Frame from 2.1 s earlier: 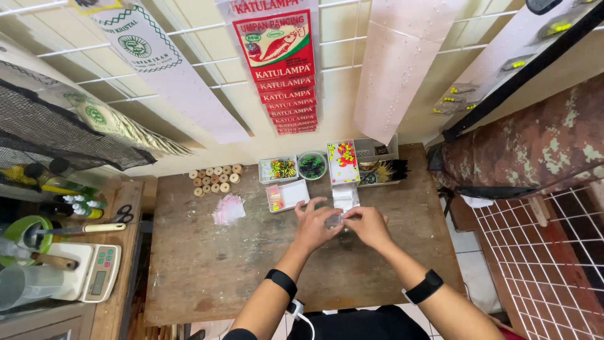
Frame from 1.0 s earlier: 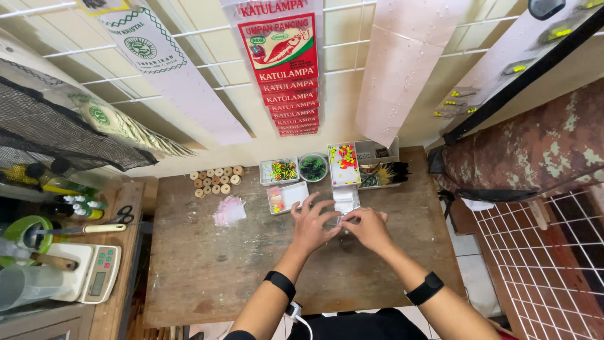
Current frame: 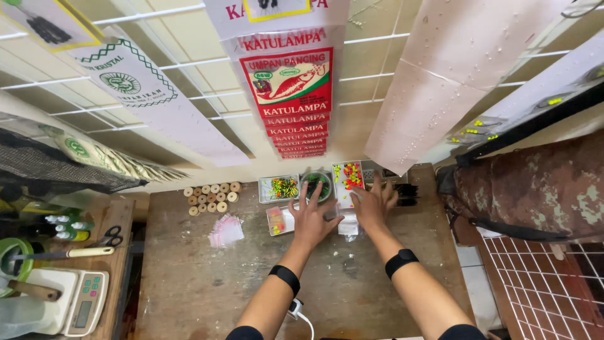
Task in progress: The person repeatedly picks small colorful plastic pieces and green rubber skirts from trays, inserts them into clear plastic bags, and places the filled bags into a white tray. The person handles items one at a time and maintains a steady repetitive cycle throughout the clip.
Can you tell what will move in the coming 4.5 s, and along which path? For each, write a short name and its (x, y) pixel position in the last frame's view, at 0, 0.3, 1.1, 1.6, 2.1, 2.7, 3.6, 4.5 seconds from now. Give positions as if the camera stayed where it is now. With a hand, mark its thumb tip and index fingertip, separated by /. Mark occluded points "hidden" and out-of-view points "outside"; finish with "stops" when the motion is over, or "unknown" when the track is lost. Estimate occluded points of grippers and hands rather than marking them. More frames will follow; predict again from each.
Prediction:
small red plastic piece: hidden hidden hidden hidden hidden (348, 211) (336, 215) hidden
right hand: (351, 196)/(352, 189) (349, 193)/(350, 189) (349, 214)/(346, 211) (351, 208)/(353, 197) (351, 192)/(355, 186) (350, 213)/(350, 208) (353, 199)/(354, 189) (344, 189)/(346, 184)

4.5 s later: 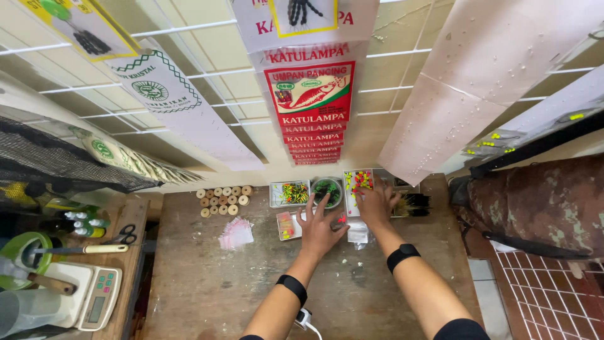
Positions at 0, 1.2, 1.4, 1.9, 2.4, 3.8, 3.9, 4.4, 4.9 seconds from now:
small clear plastic bag: (339, 221) (340, 244) (336, 251) (331, 262) (318, 262) (275, 259) (275, 259) (276, 258) (281, 229)
left hand: (347, 229)/(341, 213) (349, 251)/(341, 235) (346, 258)/(338, 241) (340, 268)/(331, 251) (316, 265)/(315, 258) (270, 259)/(269, 254) (270, 260)/(270, 257) (270, 260)/(270, 254) (271, 251)/(267, 233)
right hand: (355, 197)/(357, 191) (357, 244)/(360, 239) (357, 250)/(359, 245) (341, 261)/(343, 255) (326, 257)/(327, 253) (276, 259)/(280, 255) (275, 262)/(279, 257) (280, 258)/(285, 256) (286, 232)/(286, 230)

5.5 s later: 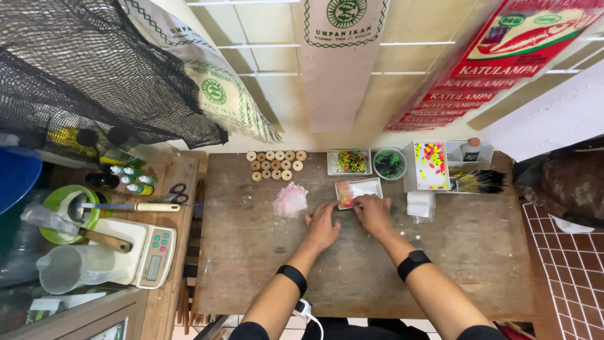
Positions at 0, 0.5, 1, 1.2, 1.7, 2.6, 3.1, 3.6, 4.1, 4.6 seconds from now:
left hand: (338, 223)/(338, 201) (340, 217)/(333, 193) (338, 215)/(334, 191) (342, 217)/(331, 192) (337, 212)/(333, 194) (336, 208)/(334, 200) (336, 207)/(335, 201) (336, 207)/(335, 201) (335, 208)/(335, 202) (342, 207)/(336, 201)
right hand: (355, 207)/(354, 204) (353, 211)/(361, 189) (354, 208)/(354, 194) (353, 207)/(352, 199) (354, 205)/(357, 182) (356, 197)/(354, 193) (354, 202)/(350, 196) stops

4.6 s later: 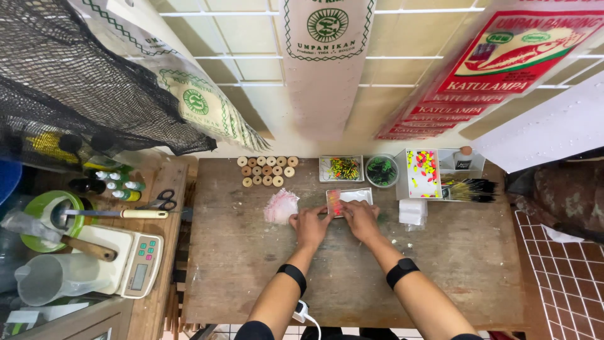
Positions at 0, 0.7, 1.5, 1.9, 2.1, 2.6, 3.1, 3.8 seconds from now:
small clear plastic bag: (337, 209) (340, 209) (340, 209) (344, 207) (350, 204) (346, 215) (345, 211) (337, 211)
right hand: (343, 213)/(340, 202) (347, 212)/(349, 203) (345, 209)/(346, 206) (347, 208)/(349, 206) (355, 204)/(358, 202) (349, 216)/(350, 212) (351, 210)/(352, 205) (343, 212)/(343, 204)

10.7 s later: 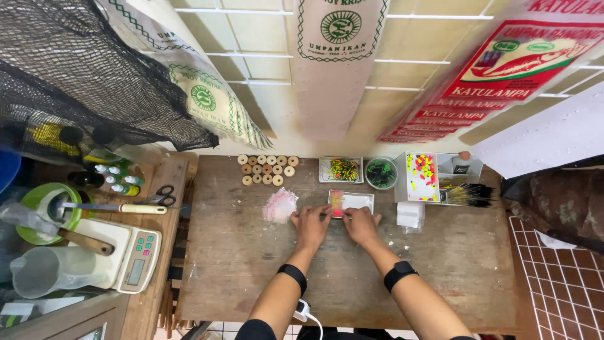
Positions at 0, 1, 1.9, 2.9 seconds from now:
small clear bag of colorful pieces: (336, 197) (336, 197) (336, 197) (348, 188)
left hand: (332, 214)/(330, 206) (332, 217)/(327, 210) (323, 214)/(317, 203) (322, 206)/(319, 201)
right hand: (343, 217)/(343, 214) (345, 221)/(351, 209) (354, 218)/(370, 196) (357, 194)/(358, 193)

